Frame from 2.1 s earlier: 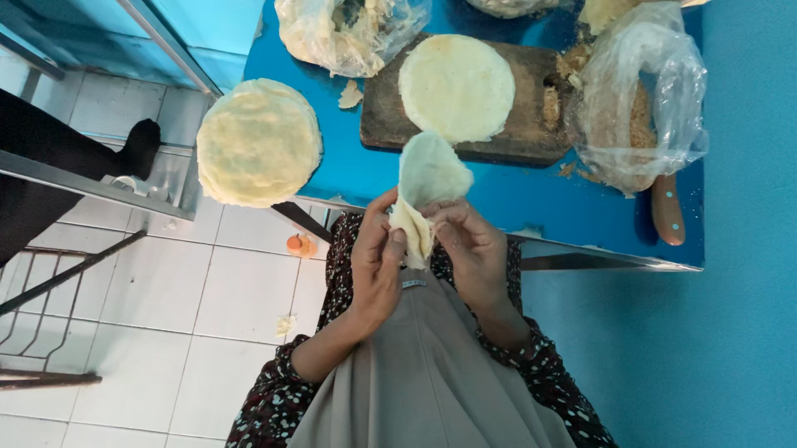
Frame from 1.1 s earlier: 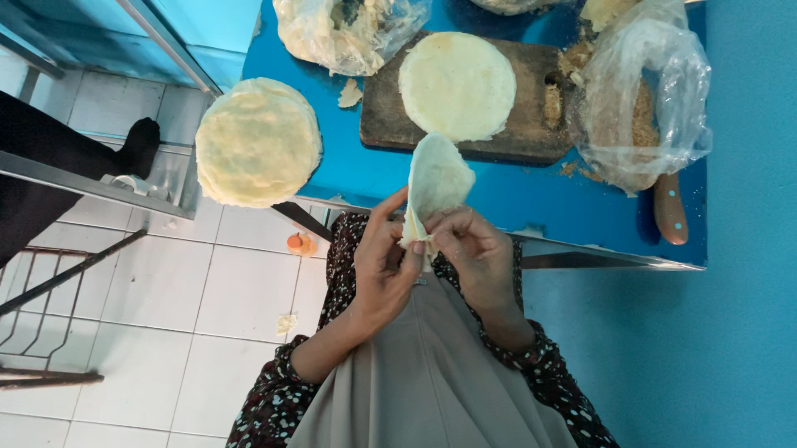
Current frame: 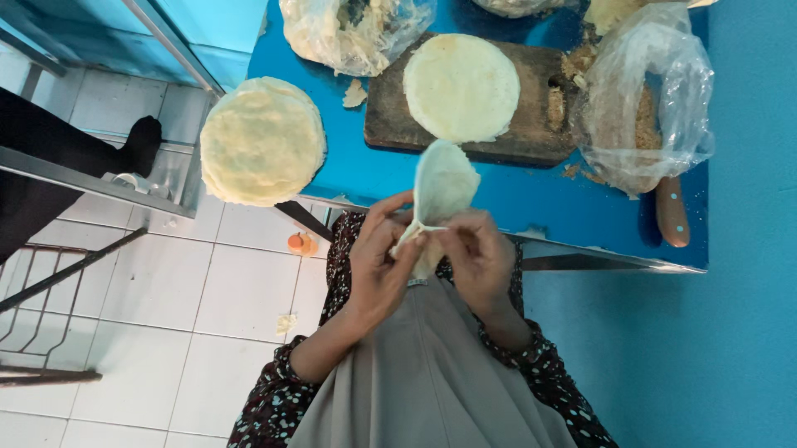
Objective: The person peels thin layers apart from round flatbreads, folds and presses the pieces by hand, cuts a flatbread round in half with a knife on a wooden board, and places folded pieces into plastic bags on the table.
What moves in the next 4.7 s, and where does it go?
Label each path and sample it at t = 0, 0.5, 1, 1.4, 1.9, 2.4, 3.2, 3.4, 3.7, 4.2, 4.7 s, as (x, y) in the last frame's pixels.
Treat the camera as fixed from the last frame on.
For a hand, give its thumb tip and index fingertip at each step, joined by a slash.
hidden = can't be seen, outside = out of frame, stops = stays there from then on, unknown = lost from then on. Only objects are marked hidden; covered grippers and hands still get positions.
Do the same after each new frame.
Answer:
small bunch of thin round flatbreads: (438, 202) (441, 219) (424, 251) (370, 225) (286, 211) (296, 211) (305, 216) (307, 217) (306, 217) (320, 218) (377, 213)
thin pale round flatbread sheet: hidden hidden (454, 230) (487, 221) (504, 96) (465, 87) stops
left hand: (423, 234)/(413, 238) (426, 253)/(409, 267) (414, 257)/(411, 262) (327, 223)/(338, 205) (244, 223)/(250, 190) (259, 219)/(273, 197) (271, 224)/(283, 201) (272, 225)/(286, 202) (273, 225)/(286, 203) (292, 222)/(305, 205) (348, 224)/(362, 203)
right hand: (444, 233)/(450, 227) (437, 246)/(456, 226) (458, 221)/(468, 205) (532, 191)/(521, 179) (543, 59)/(542, 27) (491, 60)/(499, 36) (443, 106)/(451, 100) (444, 92)/(452, 88) (438, 104)/(441, 86) (471, 53)/(468, 39) (429, 94)/(432, 79)

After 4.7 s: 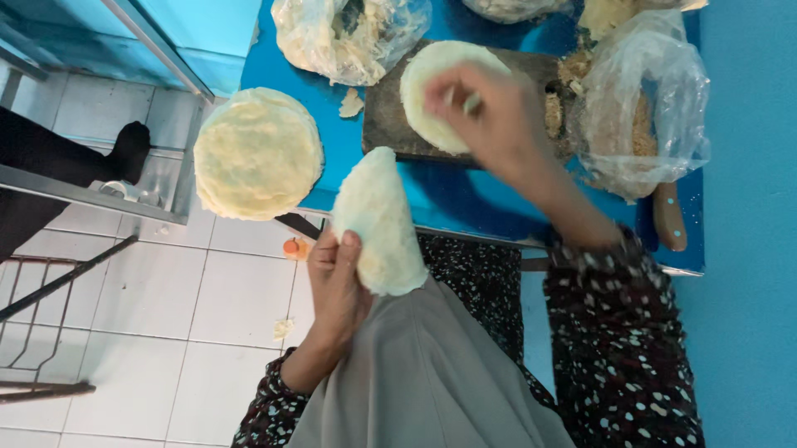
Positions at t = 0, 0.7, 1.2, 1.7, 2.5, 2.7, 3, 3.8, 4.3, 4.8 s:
small bunch of thin round flatbreads: (377, 224) (416, 208) (420, 221) (426, 222) (428, 235) (428, 258) (436, 249) (418, 267) (396, 265) (354, 252)
left hand: (349, 236)/(362, 214) (420, 257)/(417, 257) (411, 256)/(417, 267) (420, 269)/(418, 277) (435, 275)/(427, 264) (415, 262)/(419, 264) (428, 276)/(429, 270) (400, 270)/(406, 243) (364, 273)/(372, 255) (312, 254)/(327, 214)
right hand: (429, 105)/(431, 90) (421, 278)/(424, 247) (434, 264)/(438, 250) (449, 257)/(455, 249) (440, 267)/(455, 237) (456, 240)/(461, 237) (451, 253)/(464, 235) (474, 239)/(462, 227) (438, 265)/(433, 225) (428, 268)/(433, 219)

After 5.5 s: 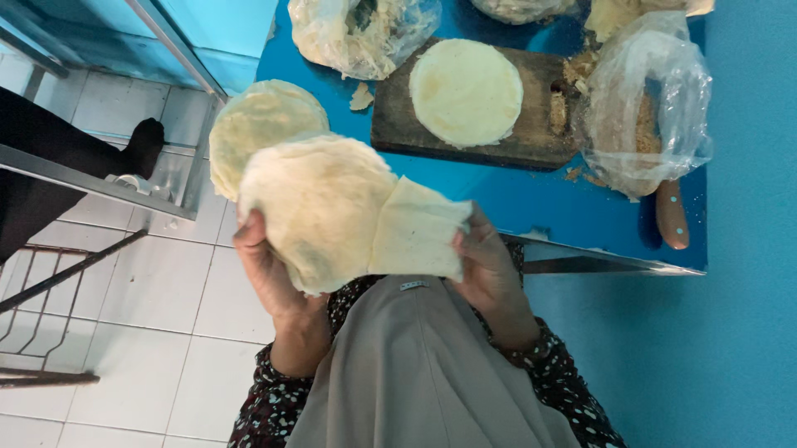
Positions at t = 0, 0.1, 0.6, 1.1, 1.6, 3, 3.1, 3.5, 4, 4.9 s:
small bunch of thin round flatbreads: (318, 212) (295, 207) (255, 206) (257, 205) (262, 211) (411, 206) (413, 206) (417, 214) (422, 212) (479, 240)
thin pale round flatbread sheet: (421, 233) (435, 228) (461, 104) (466, 93) stops
left hand: (254, 216)/(271, 168) (225, 216)/(249, 166) (199, 223)/(214, 179) (209, 214)/(217, 176) (214, 218)/(225, 179) (359, 233)/(389, 187) (366, 236)/(387, 185) (385, 227)/(417, 181) (376, 230)/(411, 183) (402, 231)/(408, 186)
right hand: (460, 236)/(455, 206) (482, 236)/(477, 205) (506, 105)/(509, 45) (494, 85)/(495, 46) (502, 75)/(501, 38) (411, 256)/(419, 245) (423, 249)/(427, 239) (404, 261)/(422, 232) (425, 239)/(422, 233) (543, 228)/(516, 187)

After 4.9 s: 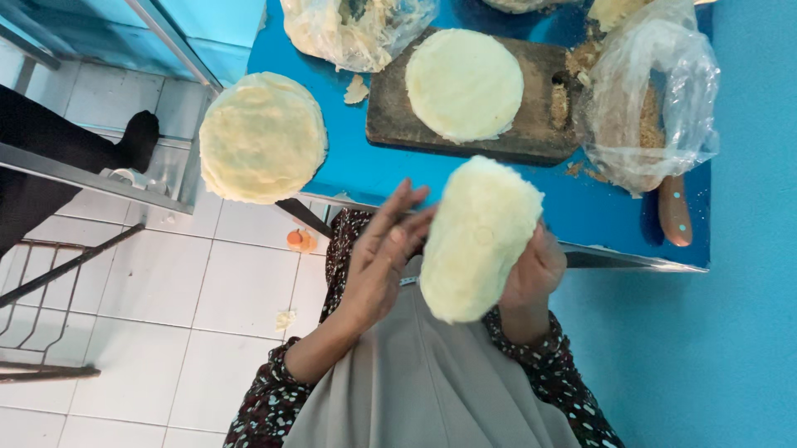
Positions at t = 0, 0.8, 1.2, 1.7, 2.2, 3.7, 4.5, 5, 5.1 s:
small bunch of thin round flatbreads: (477, 238) (421, 207) (423, 212) (419, 220) (409, 212) (417, 226) (416, 207) stops
left hand: (398, 230)/(404, 183) (383, 237)/(386, 196) (411, 251)/(407, 243) (371, 227)/(417, 212) (337, 205)/(414, 189) (334, 202)/(424, 199) (329, 207)/(417, 200) (342, 204)/(429, 202) (343, 215)/(426, 205)
right hand: (542, 226)/(515, 183) (425, 255)/(437, 242) (425, 270)/(436, 264) (432, 246)/(431, 219) (409, 273)/(413, 255) (441, 271)/(437, 255) (425, 230)/(441, 203) (416, 269)/(415, 251) (419, 270)/(418, 254)

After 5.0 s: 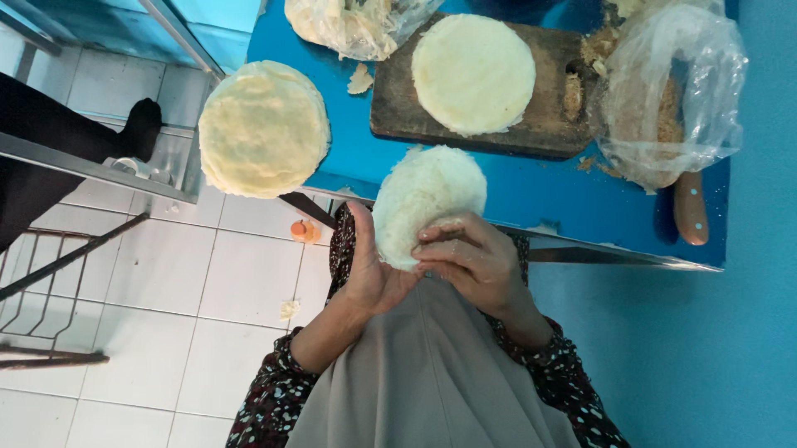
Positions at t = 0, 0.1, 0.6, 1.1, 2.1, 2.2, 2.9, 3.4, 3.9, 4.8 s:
small bunch of thin round flatbreads: (426, 204) (426, 205) (426, 204) (428, 215) (425, 220) (426, 220) (431, 220) (445, 219) (425, 240) (433, 224)
left hand: (345, 199)/(435, 197) (346, 210)/(432, 200) (359, 223)/(427, 207) (451, 285)/(442, 251) (418, 274)/(427, 257) (420, 282)/(430, 259) (418, 267)/(426, 251) (431, 271)/(441, 249) (419, 237)/(428, 216) (391, 215)/(423, 203)
right hand: (420, 267)/(419, 249) (423, 268)/(422, 252) (435, 260)/(436, 253) (463, 254)/(466, 244) (443, 271)/(453, 260) (445, 269)/(453, 258) (471, 248)/(477, 242) (460, 246)/(473, 235) (460, 250)/(462, 242) (434, 308)/(452, 281)

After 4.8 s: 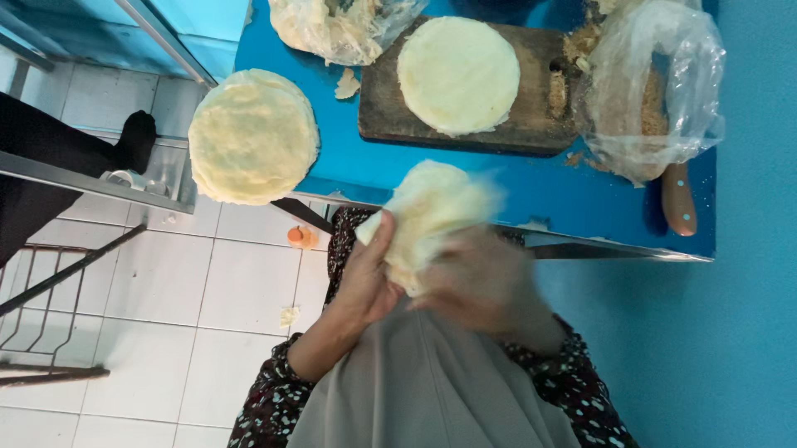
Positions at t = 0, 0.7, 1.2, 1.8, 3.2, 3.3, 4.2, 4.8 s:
small bunch of thin round flatbreads: (423, 224) (414, 226) (314, 157) (280, 133) stops
thin ragged-edged flatbread layer: (461, 205) (444, 207) (536, 239) (487, 216) (444, 224) (442, 222) (439, 224) (445, 237)
left hand: (382, 217)/(414, 204) (401, 238)/(426, 218) (295, 157)/(291, 130) (365, 198)/(356, 153) (448, 248)/(444, 229) (443, 250)/(445, 233) (429, 244)/(429, 236) (426, 243)/(418, 236)
right hand: (428, 308)/(445, 280) (423, 266)/(431, 244) (587, 233)/(577, 224) (487, 261)/(498, 249) (473, 246)/(467, 237) (466, 250)/(468, 238) (473, 240)/(469, 231) (485, 244)/(479, 231)

